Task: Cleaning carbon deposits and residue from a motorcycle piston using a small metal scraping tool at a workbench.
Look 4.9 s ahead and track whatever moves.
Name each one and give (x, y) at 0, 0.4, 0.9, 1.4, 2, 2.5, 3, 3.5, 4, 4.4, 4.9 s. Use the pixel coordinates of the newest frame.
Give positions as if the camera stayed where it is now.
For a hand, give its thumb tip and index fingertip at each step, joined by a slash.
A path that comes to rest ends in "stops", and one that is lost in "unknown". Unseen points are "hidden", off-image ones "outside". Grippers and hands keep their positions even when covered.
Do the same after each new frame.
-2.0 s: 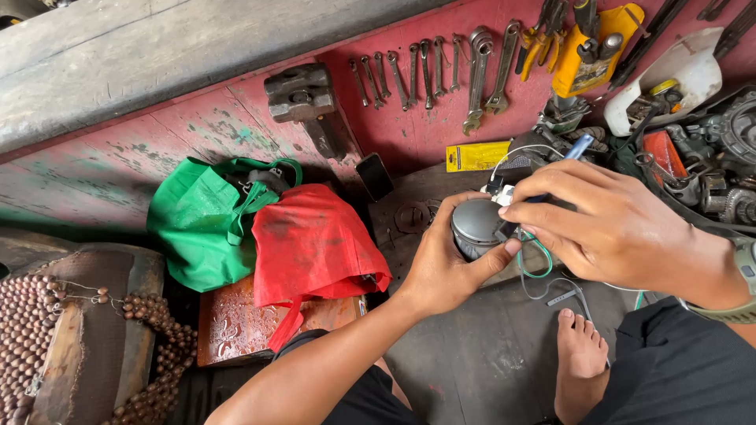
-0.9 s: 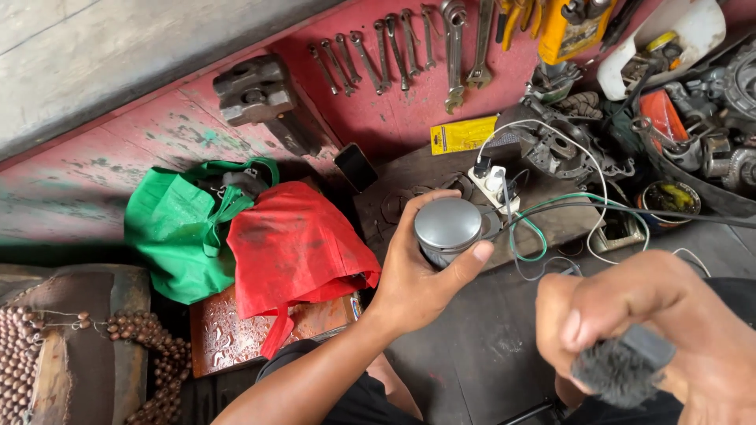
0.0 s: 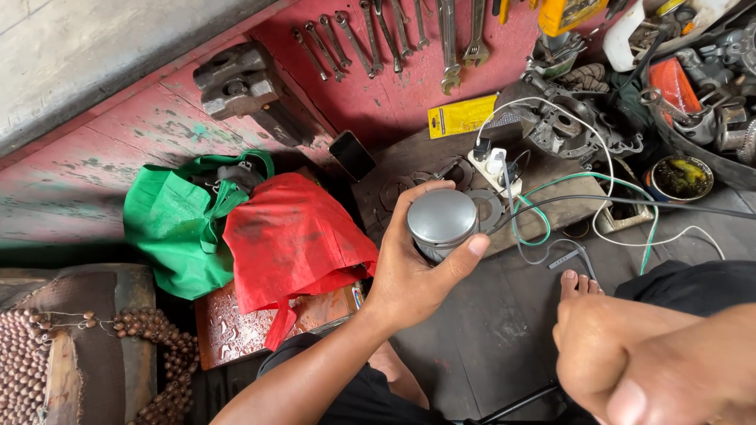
gray metal piston: (443, 223) (445, 225) (449, 222) (458, 222) stops
small blue-handled brush: (583, 286) (549, 236) (521, 194) (521, 216) (530, 200) (535, 191) (531, 194) (534, 190) (534, 192) (535, 187) (530, 196)
left hand: (481, 241)/(449, 188) (481, 245)/(451, 191) (485, 238)/(457, 193) (492, 241)/(466, 196) (493, 243)/(467, 201) stops
right hand: (617, 393)/(628, 403) (619, 402)/(620, 411) (513, 213)/(501, 186) (506, 228)/(487, 207) (507, 227)/(486, 210) (509, 213)/(489, 197) (507, 216)/(487, 201) (510, 213)/(487, 198) (509, 218)/(488, 204) (509, 211)/(491, 195) (507, 221)/(485, 209)

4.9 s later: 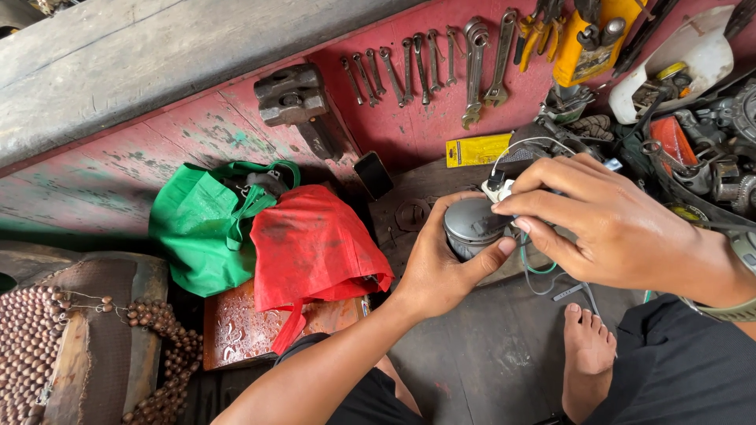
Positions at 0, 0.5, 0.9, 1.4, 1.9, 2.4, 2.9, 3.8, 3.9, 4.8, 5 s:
right hand: (522, 220)/(500, 208) (524, 213)/(501, 197) (524, 222)/(501, 208) (525, 217)/(502, 202) (524, 225)/(499, 210) (527, 210)/(502, 195) (516, 229)/(489, 214) (526, 205)/(504, 189) stops

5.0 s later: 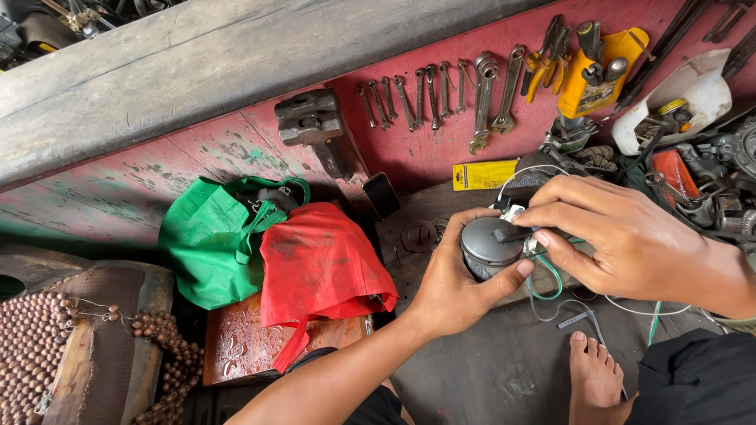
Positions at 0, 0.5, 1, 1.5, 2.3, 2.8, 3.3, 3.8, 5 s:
small blue-handled brush: (552, 222) (566, 224) (567, 223) (564, 225) (567, 219) (570, 225) (571, 221) (574, 222) (570, 228)
right hand: (541, 236)/(517, 218) (559, 242)/(533, 227) (556, 241)/(532, 226) (556, 248)/(528, 230) (557, 235)/(534, 220) (551, 251)/(529, 234) (554, 246)/(531, 229) (554, 247)/(530, 229) (550, 256)/(528, 238)

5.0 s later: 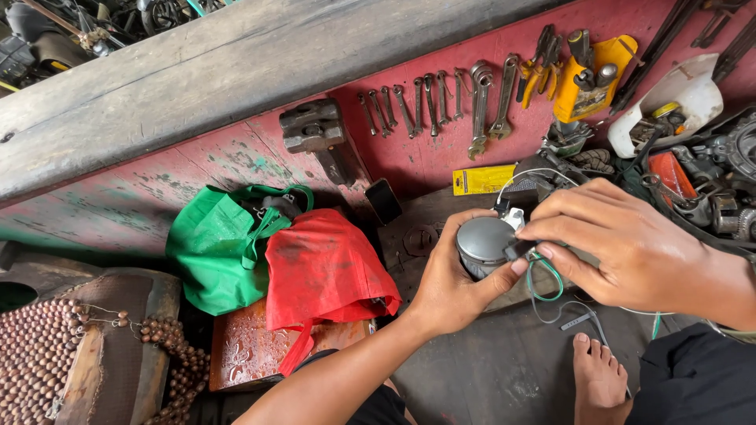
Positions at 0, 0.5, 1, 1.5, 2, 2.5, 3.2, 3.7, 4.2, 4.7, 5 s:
small blue-handled brush: (560, 223) (561, 224) (561, 213) (559, 221) (560, 211) (556, 222) (556, 213) stops
left hand: (521, 266)/(493, 219) (522, 268)/(494, 220) (522, 267)/(492, 220) (521, 268)/(494, 220) (521, 266)/(493, 221) (524, 271)/(496, 222) (523, 267)/(495, 222) (524, 268)/(496, 222) (526, 269)/(496, 221) stops

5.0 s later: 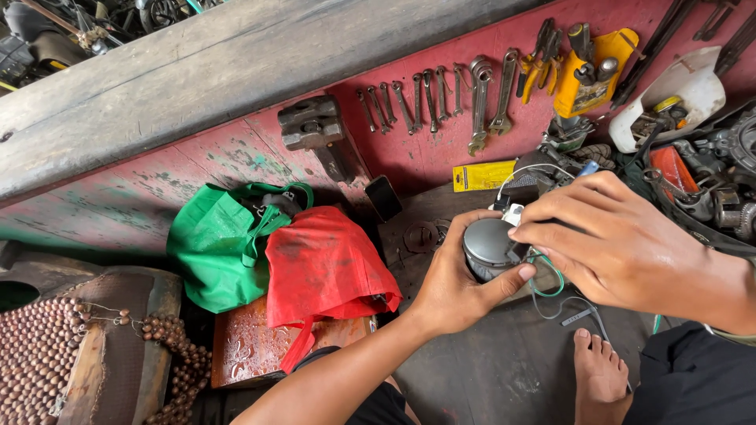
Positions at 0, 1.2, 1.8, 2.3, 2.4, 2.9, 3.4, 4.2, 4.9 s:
right hand: (540, 246)/(517, 234) (540, 238)/(520, 230) (544, 234)/(522, 226) (541, 233)/(521, 231) (541, 232)/(524, 221) (538, 239)/(521, 234) (541, 240)/(520, 235) (543, 235)/(522, 223) (545, 231)/(523, 223)

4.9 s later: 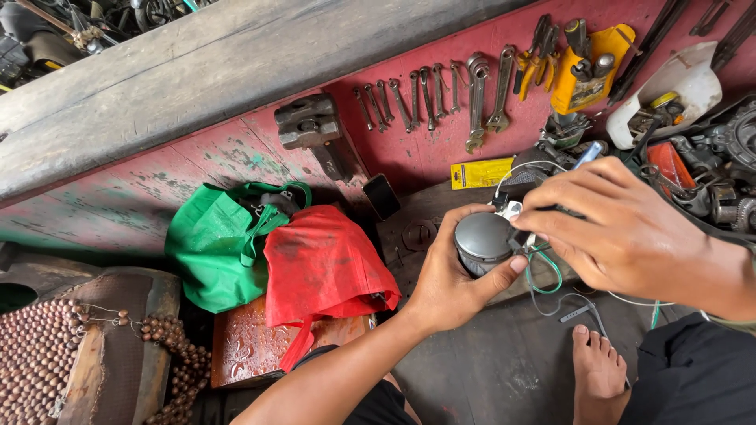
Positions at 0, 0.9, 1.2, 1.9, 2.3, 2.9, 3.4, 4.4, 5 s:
small blue-handled brush: (556, 195) (554, 197) (553, 200) (555, 196) (556, 196) (558, 193) (549, 207) stops
right hand: (543, 228)/(521, 220) (538, 233)/(518, 220) (538, 237)/(517, 226) (538, 232)/(517, 222) (542, 230)/(519, 227) (547, 223)/(522, 222) (538, 246)/(516, 244) stops

